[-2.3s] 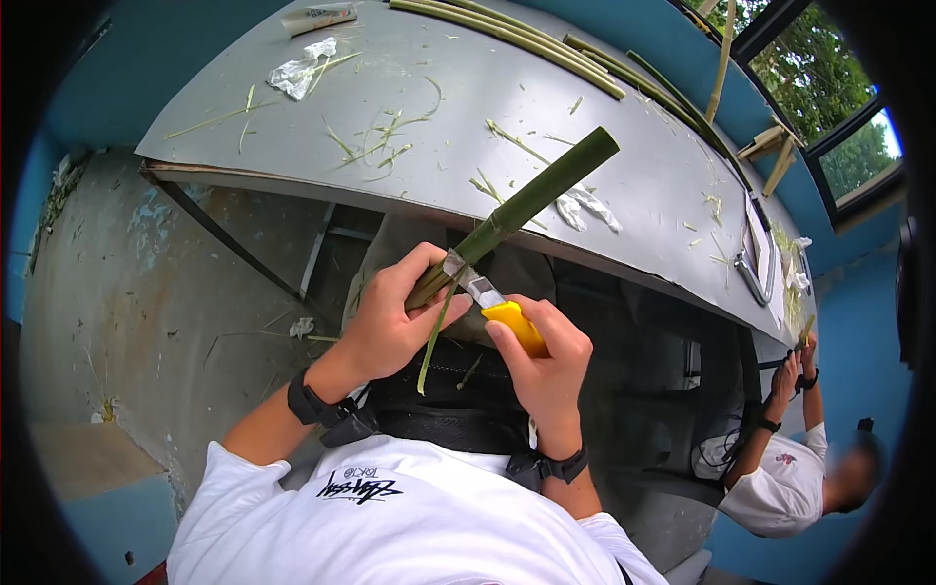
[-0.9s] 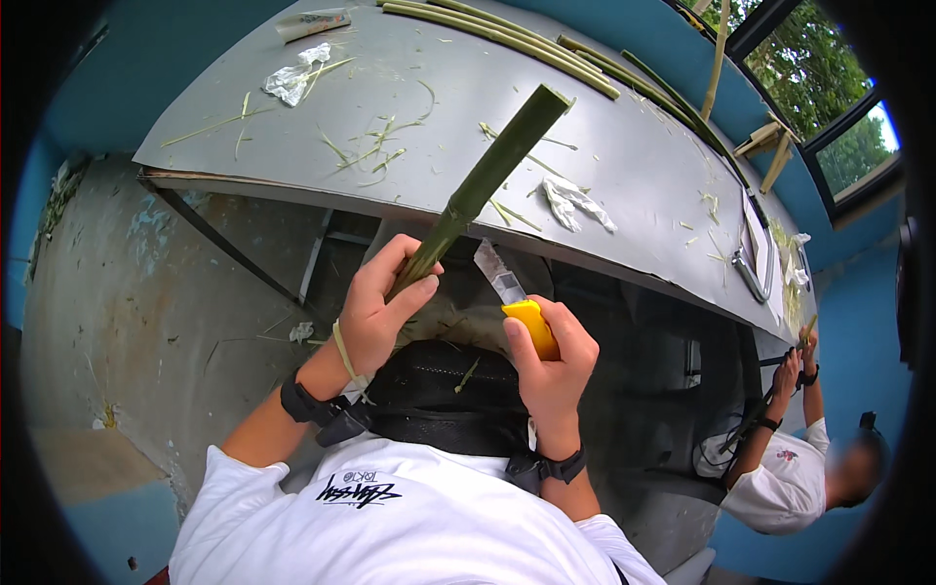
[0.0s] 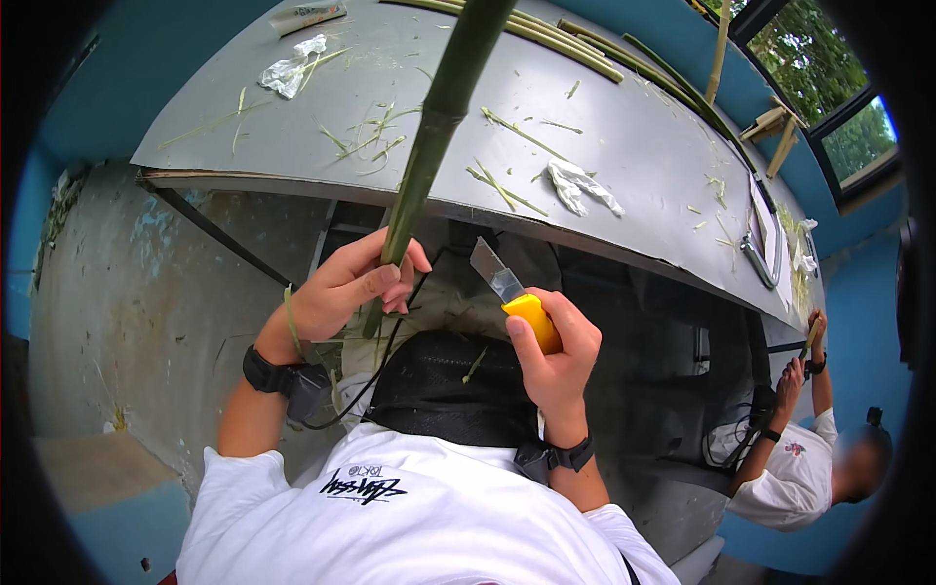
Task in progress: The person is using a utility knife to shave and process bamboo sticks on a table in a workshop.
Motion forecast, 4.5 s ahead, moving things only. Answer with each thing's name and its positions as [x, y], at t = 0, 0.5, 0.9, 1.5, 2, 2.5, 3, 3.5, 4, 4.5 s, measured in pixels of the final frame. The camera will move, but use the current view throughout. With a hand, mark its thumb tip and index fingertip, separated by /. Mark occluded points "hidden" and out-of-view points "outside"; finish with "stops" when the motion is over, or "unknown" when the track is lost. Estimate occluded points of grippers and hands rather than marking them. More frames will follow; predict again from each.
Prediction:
green bamboo stick: [424, 164] [477, 186] [486, 194] [514, 202] [520, 211] [528, 212] [505, 181] [515, 192] [518, 195] [493, 198]
yellow utility knife: [525, 309] [515, 310] [503, 313] [498, 312] [497, 310] [505, 307] [500, 309] [494, 309] [493, 308] [513, 304]
left hand: [402, 268]/[422, 267] [442, 262]/[469, 246] [457, 300]/[470, 256] [467, 303]/[462, 265] [473, 299]/[439, 270] [472, 290]/[427, 290] [449, 284]/[450, 276] [464, 292]/[429, 286] [461, 289]/[418, 289] [437, 281]/[428, 271]
right hand: [507, 315]/[523, 295] [501, 319]/[514, 296] [491, 323]/[503, 300] [485, 321]/[499, 295] [484, 319]/[500, 290] [489, 314]/[509, 285] [487, 320]/[501, 294] [482, 321]/[497, 294] [479, 318]/[495, 289] [498, 315]/[516, 293]

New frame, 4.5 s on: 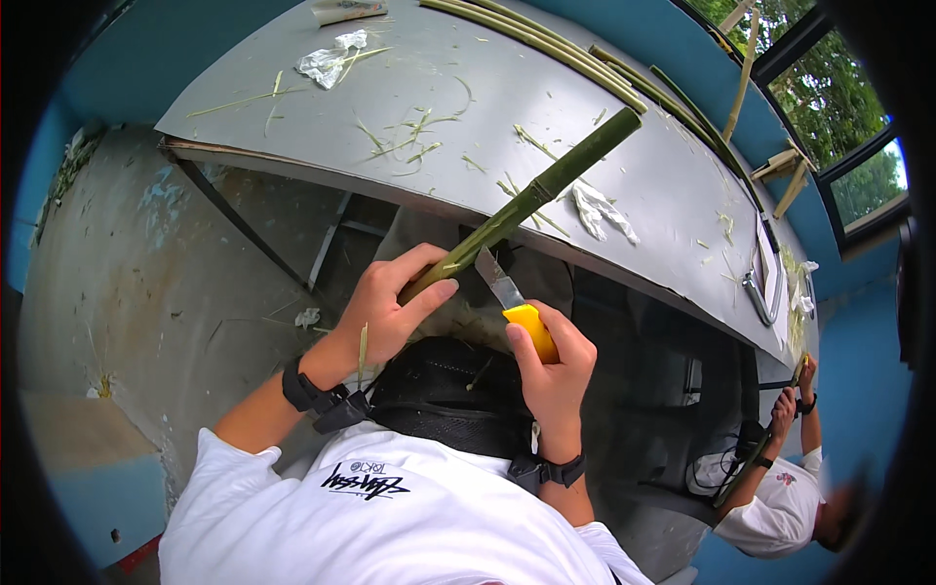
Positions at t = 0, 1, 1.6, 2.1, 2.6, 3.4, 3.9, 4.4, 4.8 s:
yellow utility knife: [522, 317] [511, 328] [507, 329] [504, 331] [502, 332] [496, 334] [495, 334] [500, 331] [507, 329]
left hand: [452, 287]/[443, 277] [476, 319]/[481, 280] [479, 322]/[479, 279] [479, 324]/[481, 278] [477, 327]/[480, 274] [478, 333]/[485, 269] [479, 337]/[476, 273] [479, 327]/[474, 278] [482, 320]/[458, 296]
right hand: [507, 326]/[527, 307] [499, 338]/[512, 313] [494, 339]/[507, 313] [493, 341]/[506, 315] [491, 342]/[502, 316] [486, 344]/[498, 321] [485, 345]/[499, 320] [487, 342]/[504, 313] [496, 339]/[514, 310]

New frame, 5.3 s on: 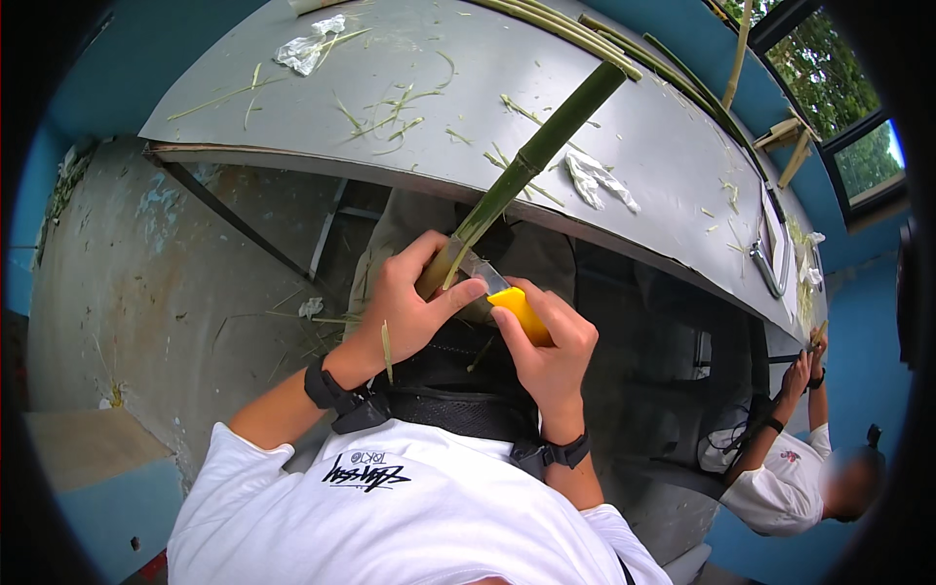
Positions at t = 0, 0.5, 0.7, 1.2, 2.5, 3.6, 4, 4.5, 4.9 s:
green bamboo stick: [509, 184] [513, 180] [517, 184] [526, 194] [508, 191] [517, 194] [512, 196] [506, 189] [513, 193]
left hand: [483, 289]/[453, 265] [465, 291]/[467, 253] [468, 289]/[471, 250] [481, 293]/[461, 259] [477, 291]/[469, 260] [480, 285]/[469, 271] [484, 284]/[460, 274] [485, 276]/[462, 269] [490, 295]/[469, 268]

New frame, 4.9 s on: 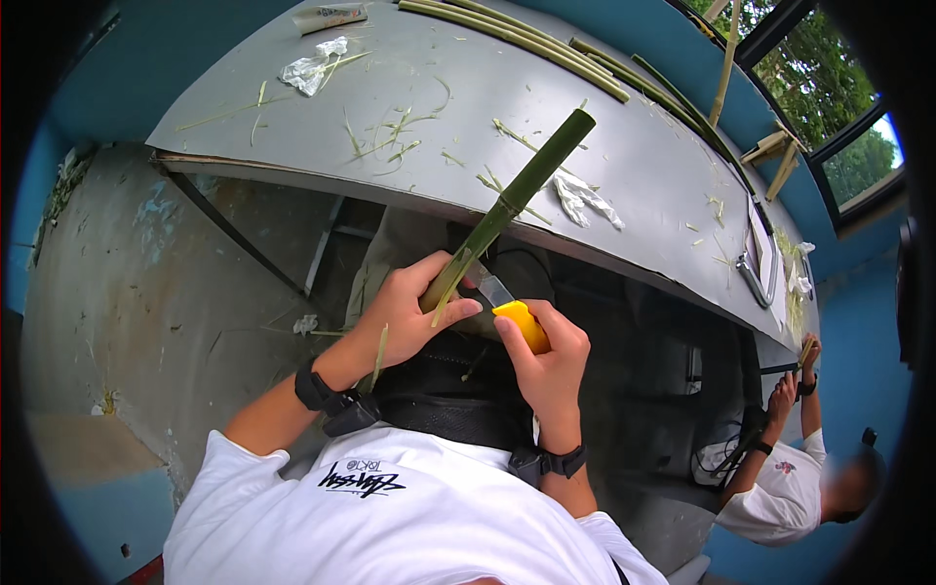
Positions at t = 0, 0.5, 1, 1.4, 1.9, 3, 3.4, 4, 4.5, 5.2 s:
green bamboo stick: [503, 212] [501, 211] [502, 213] [498, 214] [495, 213] [494, 224] [496, 226] [489, 232] [490, 224] [298, 163]
left hand: [482, 309]/[461, 284] [479, 311]/[467, 274] [482, 308]/[457, 277] [478, 305]/[447, 283] [481, 290]/[437, 294] [481, 288]/[461, 270] [480, 289]/[455, 267] [474, 282]/[428, 287] [458, 290]/[447, 289] [297, 168]/[343, 148]

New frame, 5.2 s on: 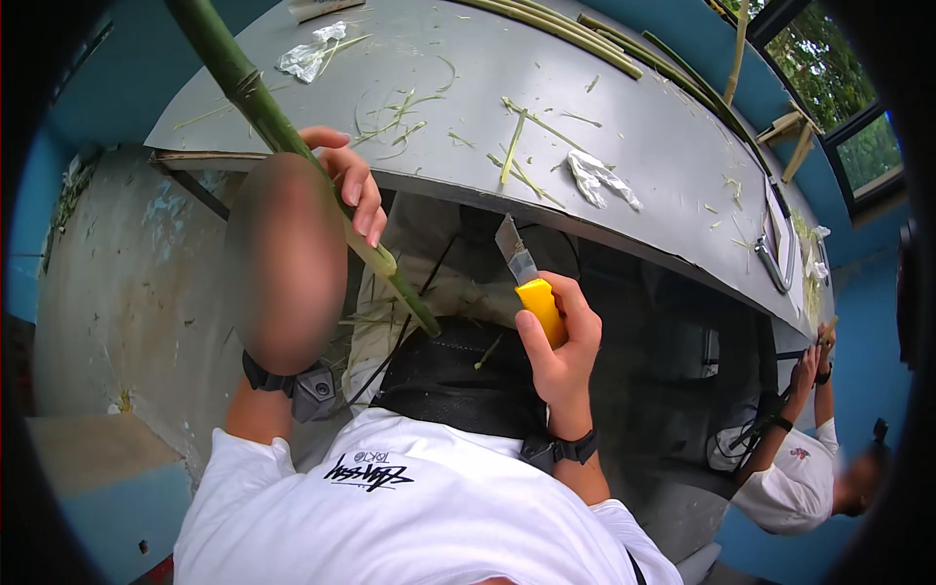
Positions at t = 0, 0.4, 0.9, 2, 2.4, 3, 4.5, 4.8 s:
green bamboo stick: [295, 152] [416, 155] [467, 186] [551, 192] [545, 191] [545, 187] [537, 193] [516, 177]
yellow utility knife: [534, 294] [538, 295] [509, 310] [522, 308] [515, 307] [510, 307] [503, 305] [533, 297]
left hand: [294, 157]/[343, 133] [413, 204]/[450, 182] [455, 273]/[481, 222] [492, 308]/[478, 277] [491, 304]/[466, 275] [490, 303]/[454, 285] [483, 295]/[437, 284] [475, 273]/[433, 283]
right hand: [518, 312]/[532, 282] [519, 313]/[534, 279] [496, 331]/[505, 286] [504, 325]/[520, 280] [496, 324]/[513, 279] [494, 323]/[510, 276] [487, 321]/[504, 277] [516, 305]/[544, 268]

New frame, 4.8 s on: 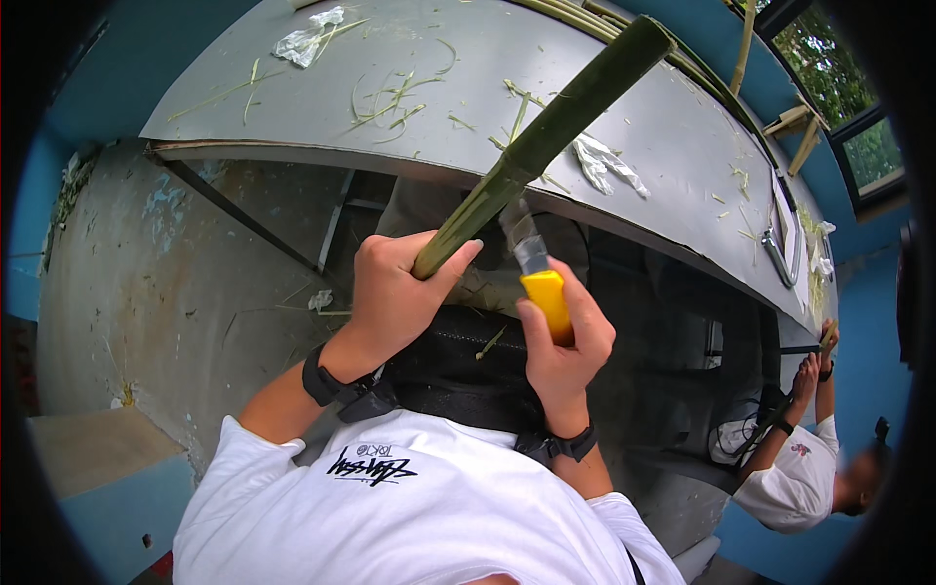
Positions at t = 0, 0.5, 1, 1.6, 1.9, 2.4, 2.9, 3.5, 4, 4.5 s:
green bamboo stick: [524, 161] [542, 156] [535, 155] [531, 167] [537, 172] [531, 182] [529, 193] [527, 171] [529, 186] [540, 195]
yellow utility knife: [541, 285] [583, 273] [522, 293] [519, 291] [524, 288] [522, 283] [557, 268] [532, 279] [536, 278] [525, 286]
left hand: [482, 260]/[438, 271] [484, 262]/[480, 269] [478, 262]/[488, 243] [490, 267]/[474, 248] [495, 265]/[466, 259] [491, 257]/[450, 264] [485, 255]/[463, 281] [479, 257]/[483, 257] [473, 260]/[463, 251] [486, 267]/[474, 252]
right hand: [524, 294]/[553, 256] [558, 286]/[580, 263] [509, 310]/[521, 275] [508, 306]/[521, 271] [511, 303]/[526, 267] [510, 297]/[527, 264] [540, 284]/[561, 253] [522, 296]/[539, 261] [523, 296]/[539, 261] [512, 303]/[527, 269]

